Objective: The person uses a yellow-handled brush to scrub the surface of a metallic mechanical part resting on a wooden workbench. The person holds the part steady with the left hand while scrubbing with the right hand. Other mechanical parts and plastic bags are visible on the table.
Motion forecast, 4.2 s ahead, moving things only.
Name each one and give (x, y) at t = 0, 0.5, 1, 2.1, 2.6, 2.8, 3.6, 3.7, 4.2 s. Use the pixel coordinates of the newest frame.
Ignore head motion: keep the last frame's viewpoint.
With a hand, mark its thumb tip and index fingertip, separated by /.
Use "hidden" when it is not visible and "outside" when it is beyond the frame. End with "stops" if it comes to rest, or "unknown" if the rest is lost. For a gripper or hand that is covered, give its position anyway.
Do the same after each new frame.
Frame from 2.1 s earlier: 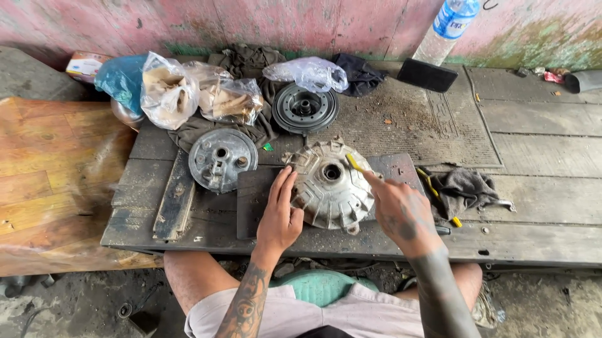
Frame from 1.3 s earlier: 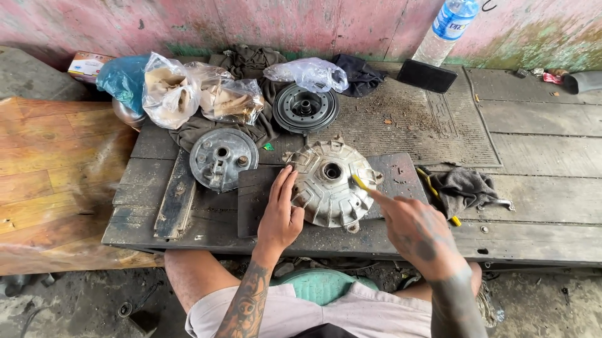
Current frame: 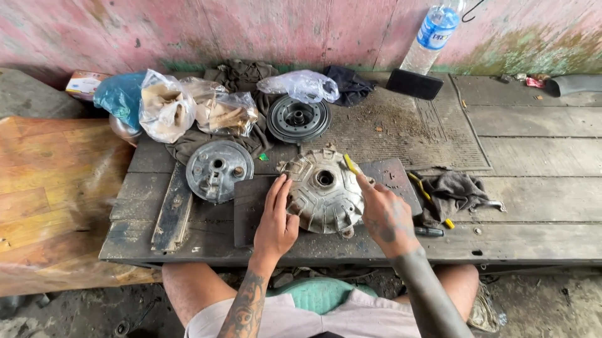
yellow-handled brush: (356, 173) (372, 188) (362, 173) (348, 183) (353, 167) (360, 185) (355, 177) (360, 184) (356, 180)
right hand: (372, 205)/(357, 183) (392, 206)/(374, 189) (376, 199)/(364, 179) (366, 213)/(351, 188) (368, 193)/(353, 173) (377, 199)/(359, 186) (374, 201)/(357, 185) (382, 203)/(364, 188) (383, 199)/(364, 185)

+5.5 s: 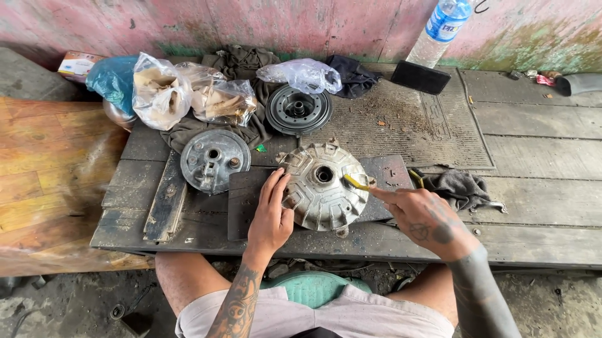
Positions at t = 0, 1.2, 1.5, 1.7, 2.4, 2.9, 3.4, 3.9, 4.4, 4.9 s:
yellow-handled brush: (366, 189) (364, 183) (359, 179) (356, 176) (357, 167) (365, 168) (361, 165) (377, 174) (372, 182) (387, 193)
left hand: (283, 213)/(290, 177) (284, 213)/(290, 177) (285, 213)/(292, 178) (285, 212)/(291, 177) (285, 207)/(289, 176) (284, 209)/(290, 176) (297, 213)/(292, 177) (310, 209)/(292, 176) (308, 207)/(294, 176) (318, 222)/(297, 178)
right hand: (390, 202)/(371, 190) (385, 200)/(368, 188) (384, 201)/(364, 187) (381, 196)/(363, 181) (378, 189)/(365, 168) (384, 189)/(372, 171) (377, 191)/(364, 174) (390, 197)/(379, 177) (390, 205)/(379, 185) (399, 212)/(388, 192)

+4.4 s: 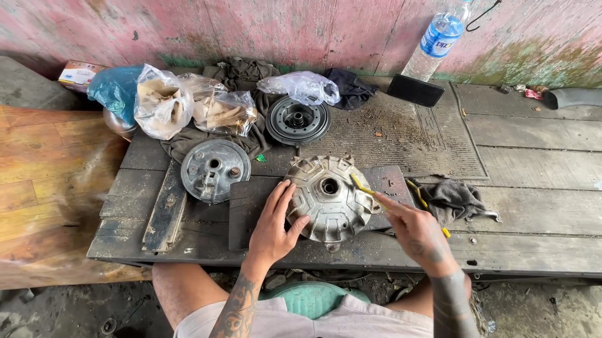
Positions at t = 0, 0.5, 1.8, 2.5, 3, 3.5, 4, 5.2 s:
yellow-handled brush: (371, 192) (385, 204) (391, 207) (397, 210) (386, 207) (391, 212) (384, 213) (392, 227)
left hand: (308, 218)/(294, 187) (319, 233)/(297, 188) (325, 250)/(304, 192) (323, 250)/(304, 191) stops
right hand: (388, 215)/(377, 196) (397, 222)/(386, 203) (407, 227)/(395, 211) (410, 229)/(399, 211) (399, 228)/(390, 210) (400, 234)/(392, 216) (397, 233)/(388, 214) (403, 243)/(393, 225)

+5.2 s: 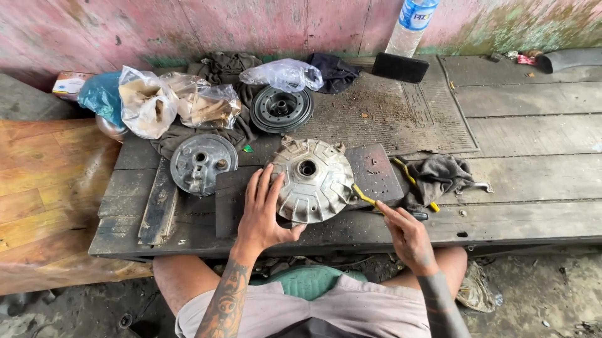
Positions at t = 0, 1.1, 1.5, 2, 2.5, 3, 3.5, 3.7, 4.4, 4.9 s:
yellow-handled brush: (373, 202) (407, 199) (395, 210) (389, 202) (383, 204) (375, 210) (403, 197) (378, 206) (373, 207) (369, 218)
left hand: (303, 229)/(283, 175) (301, 228)/(281, 174) (301, 229)/(282, 173) (303, 228)/(282, 173) (302, 229)/(282, 174) (303, 228)/(283, 173) (303, 228)/(283, 173) (302, 229)/(283, 174) (292, 224)/(283, 172) (305, 215)/(281, 169)
right hand: (385, 217)/(374, 200) (410, 208)/(408, 203) (401, 217)/(398, 211) (394, 209)/(391, 205) (389, 209)/(387, 206) (385, 213)/(382, 210) (406, 203)/(403, 200) (390, 210)/(388, 206) (376, 217)/(371, 211) (375, 233)/(375, 222)

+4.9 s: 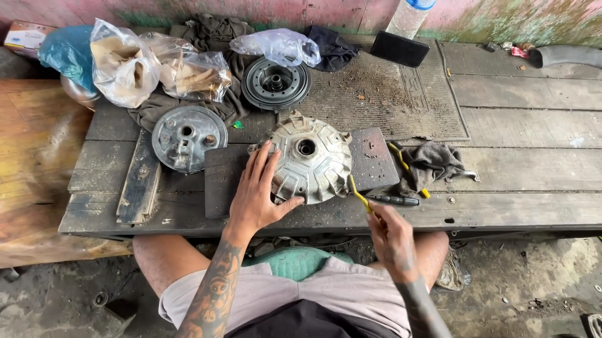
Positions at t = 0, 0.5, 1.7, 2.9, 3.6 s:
yellow-handled brush: (365, 203) (362, 213) (367, 189) (368, 176) (358, 177)
left hand: (303, 198)/(279, 148) (299, 195)/(281, 150) (298, 197)/(279, 151) (298, 197)/(279, 151) (292, 192)/(278, 149)
right hand: (371, 218)/(371, 207) (362, 229)/(362, 215) (382, 194)/(375, 189) (372, 181)/(369, 178) (368, 182)/(357, 175)

